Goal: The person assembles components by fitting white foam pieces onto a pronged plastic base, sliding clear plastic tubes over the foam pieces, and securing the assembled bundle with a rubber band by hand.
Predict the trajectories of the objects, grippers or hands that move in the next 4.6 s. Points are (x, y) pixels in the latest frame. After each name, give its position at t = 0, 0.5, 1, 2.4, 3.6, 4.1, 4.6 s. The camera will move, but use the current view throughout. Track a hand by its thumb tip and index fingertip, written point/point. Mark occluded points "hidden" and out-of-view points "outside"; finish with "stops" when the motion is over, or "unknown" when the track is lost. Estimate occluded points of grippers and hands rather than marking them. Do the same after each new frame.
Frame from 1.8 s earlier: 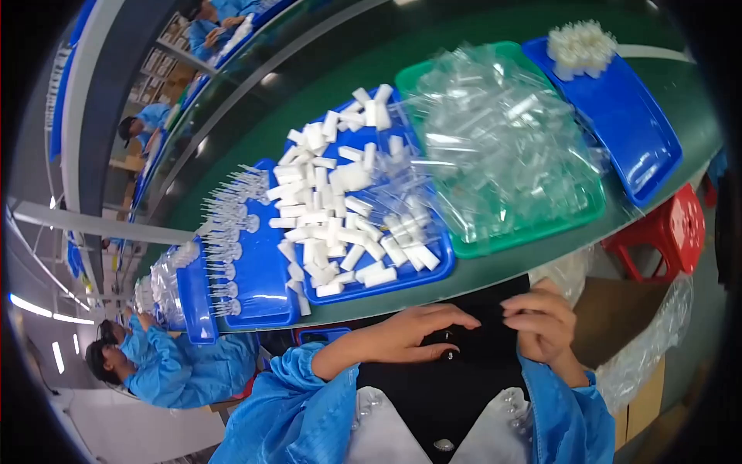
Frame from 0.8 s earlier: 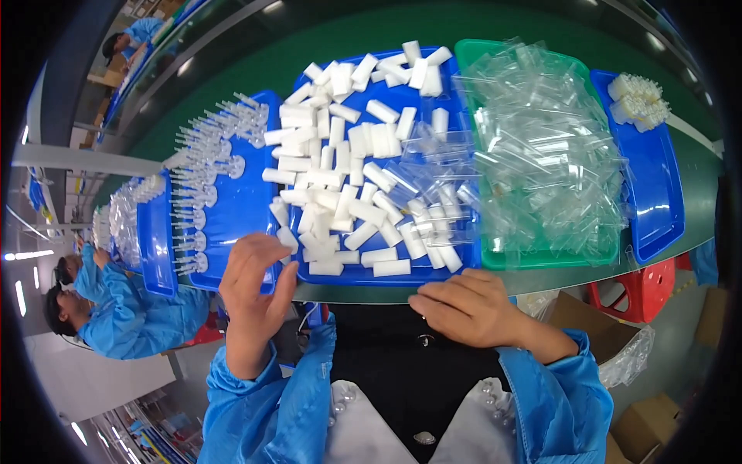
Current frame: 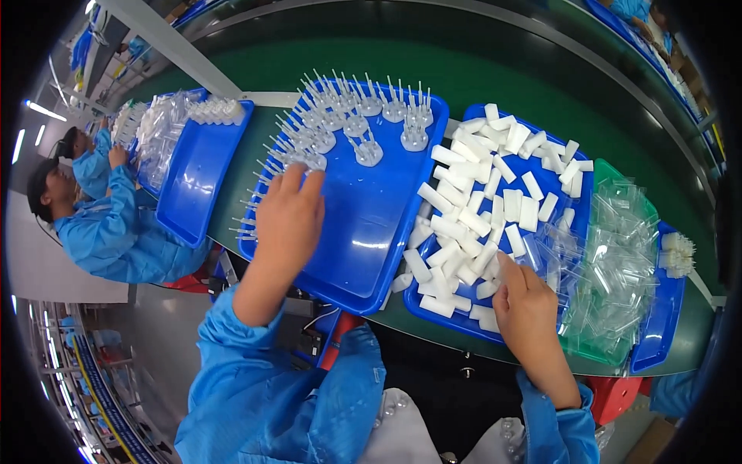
pronged plastic base: (306, 164) (319, 189) (477, 328) (482, 304) (442, 308) (400, 300) (460, 330)
white foam piece: hidden (518, 295) (541, 281) (505, 291) (460, 302) (416, 289) (475, 331)
white foam piece: hidden hidden hidden hidden hidden (457, 279) (519, 276)
left hand: (318, 200)/(319, 178) (322, 212)/(316, 194) (451, 349)/(471, 335) (464, 321)/(462, 301) (423, 321)/(411, 300) (387, 313)/(361, 287) (440, 350)/(447, 337)
right hand: (507, 292)/(504, 260) (516, 300)/(506, 270) (543, 282)/(549, 252) (515, 287)/(519, 273) (505, 314)/(511, 289) (476, 305)/(464, 284) (514, 290)/(520, 272)

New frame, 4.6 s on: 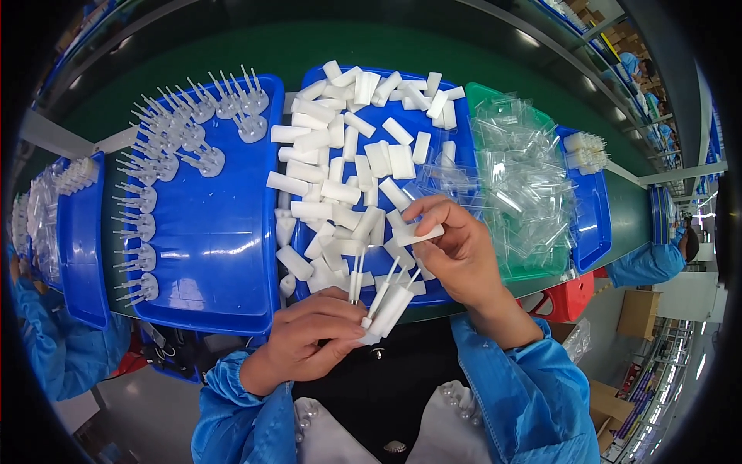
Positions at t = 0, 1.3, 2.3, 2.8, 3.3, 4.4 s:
pronged plastic base: (371, 318) (401, 305) (394, 298) (393, 304) (384, 310) (370, 307)
white foam piece: (391, 310) (419, 303) (416, 292) (416, 300) (408, 316) hidden
white foam piece: (417, 233) (452, 232) (421, 265) (424, 276) (397, 305) (384, 294)
left hand: (363, 341)/(362, 328) (389, 331)/(395, 317) (389, 322)/(398, 316) (389, 320)/(398, 313) (376, 332)/(374, 309) (365, 328)/(365, 313)
right hand: (418, 249)/(417, 229) (454, 229)/(455, 211) (437, 258)/(433, 241) (443, 271)/(436, 251) (417, 300)/(414, 281) (396, 197)/(390, 186)

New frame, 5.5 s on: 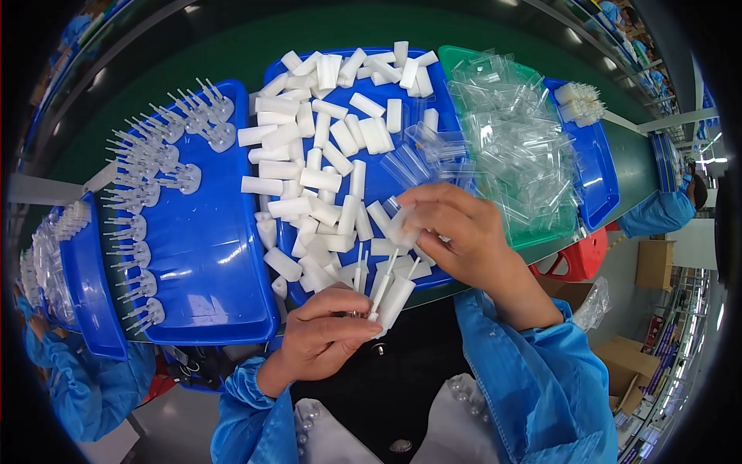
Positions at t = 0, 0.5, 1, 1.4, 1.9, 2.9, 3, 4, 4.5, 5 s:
pronged plastic base: (373, 313) (368, 311) (373, 307) (370, 308) (377, 319) (362, 325) (362, 324) (370, 303) stops
white foam piece: (393, 303) (390, 300) (396, 295) (395, 299) (402, 317) (387, 309) (387, 308) hidden hidden hidden
white foam piece: (403, 226) (395, 240) (407, 248) (389, 279) (388, 313) (374, 309) (374, 307) (390, 287) stops
white foam piece: (380, 218) (380, 218) (380, 218) (380, 218) (380, 218) (374, 186) (377, 190) (400, 242) (400, 243) (382, 277)
left hand: (374, 338)/(380, 326) (371, 336)/(375, 320) (377, 331)/(386, 314) (372, 324)/(372, 306) (374, 342)/(371, 318) (361, 343)/(354, 330) (362, 341)/(357, 329) (373, 324)/(386, 319) stops
right hand: (412, 233)/(412, 222) (410, 241)/(404, 236) (427, 252)/(420, 247) (406, 280)/(408, 271) (409, 313)/(414, 303) (390, 191)/(380, 182) (394, 198)/(384, 188) (411, 237)/(388, 202) (408, 236)/(397, 216) (403, 265)/(387, 252)

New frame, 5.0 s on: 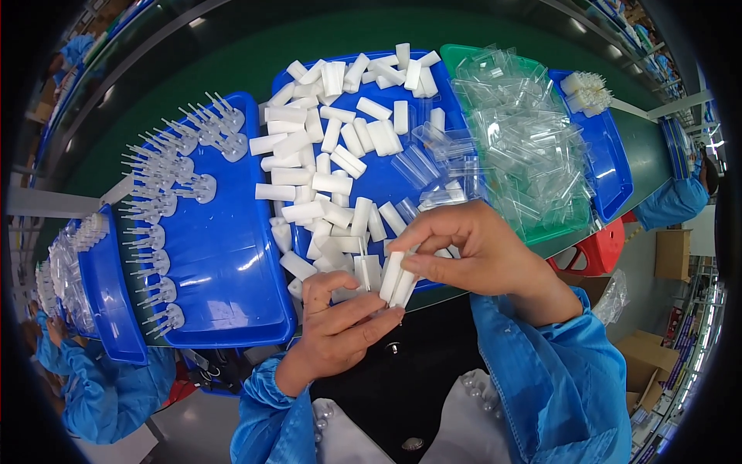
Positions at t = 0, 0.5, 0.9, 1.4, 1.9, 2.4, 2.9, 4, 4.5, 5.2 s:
pronged plastic base: (380, 299) (374, 305) (352, 318) (349, 325) (375, 315) (384, 305) (386, 304) (371, 296) (356, 292) (339, 276)
white foam piece: (405, 289) (397, 301) (362, 302) (365, 303) (394, 302) (408, 292) (409, 294) hidden hidden hidden
white foam piece: (394, 276) (384, 296) (344, 304) (349, 305) (379, 298) (390, 282) (395, 290) hidden hidden hidden
white foam piece: hidden hidden (399, 268) (403, 253) (410, 235) (413, 233) (410, 248) (378, 298) (366, 286) (345, 271)
left hand: (387, 322)/(398, 314) (379, 317)/(360, 302) (369, 330)/(344, 324) (362, 343)/(341, 337) (375, 337)/(379, 337) (386, 332)/(396, 330) (387, 325)/(399, 324) (388, 315)/(376, 283) (381, 302)/(357, 280) (355, 277)/(342, 252)
right hand: (414, 264)/(398, 251) (407, 286)/(394, 276) (422, 274)/(405, 252) (424, 263)/(420, 254) (423, 242)/(405, 225) (422, 231)/(397, 193) (423, 237)/(389, 211) (397, 300)/(389, 282) (413, 230)/(426, 206) (413, 204)/(412, 187)

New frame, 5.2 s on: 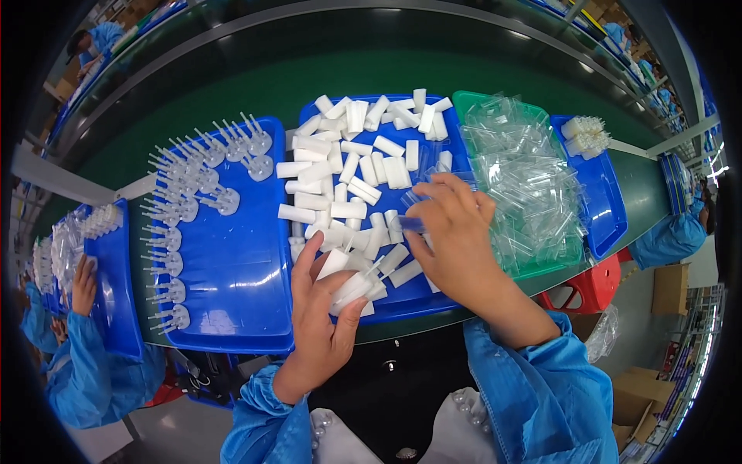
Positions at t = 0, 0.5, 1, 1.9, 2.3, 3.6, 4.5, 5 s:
pronged plastic base: (348, 295) (360, 294) (370, 290) (372, 291) (369, 288) (373, 288) (364, 296) (368, 300)
white foam piece: (354, 290) (368, 290) (378, 288) (380, 287) (376, 283) (385, 283) (375, 297) hidden
clear plastic tube: (414, 224) (419, 257) (419, 262) (418, 264) (414, 260) (405, 269) (379, 295) (392, 312)
left hand: (362, 297)/(353, 273) (375, 297)/(371, 272) (385, 298)/(386, 270) (388, 295)/(386, 272) (386, 291)/(381, 267) (384, 285)/(383, 274) (395, 350)/(331, 253) (383, 323)/(363, 275)
right hand: (419, 236)/(419, 221) (429, 259)/(421, 213) (417, 259)/(412, 234) (411, 257)/(405, 249) (412, 264)/(410, 231) (415, 266)/(417, 250) (396, 290)/(393, 274) (401, 329)/(400, 308)

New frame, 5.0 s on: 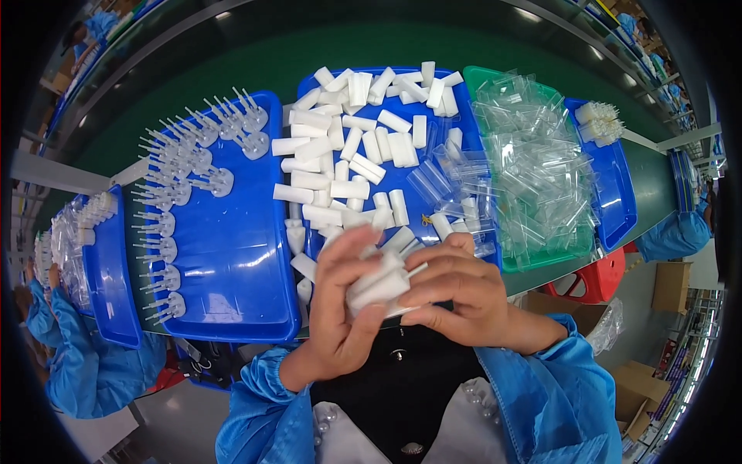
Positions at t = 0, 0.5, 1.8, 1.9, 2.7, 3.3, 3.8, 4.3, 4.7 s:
pronged plastic base: (371, 290) (391, 292) (381, 294) (375, 289) (362, 275) (364, 276) (358, 273) stops
clear plastic tube: hidden hidden hidden (458, 203) (422, 223) (421, 246) (408, 253) (404, 257) (395, 261)
left hand: (386, 315)/(365, 262) (407, 307)/(400, 287) (400, 307)/(397, 284) (392, 306)/(389, 279) (380, 281)/(376, 261) (384, 282)/(381, 257) (384, 272)/(376, 253) (384, 276)/(378, 259) (388, 277)/(375, 252)
right hand: (405, 321)/(405, 299) (409, 308)/(416, 271) (439, 270)/(440, 245) (456, 225)/(458, 199) (426, 245)/(412, 208) (420, 251)/(411, 196) (415, 260)/(407, 229) (416, 263)/(409, 234) (415, 263)/(412, 242)

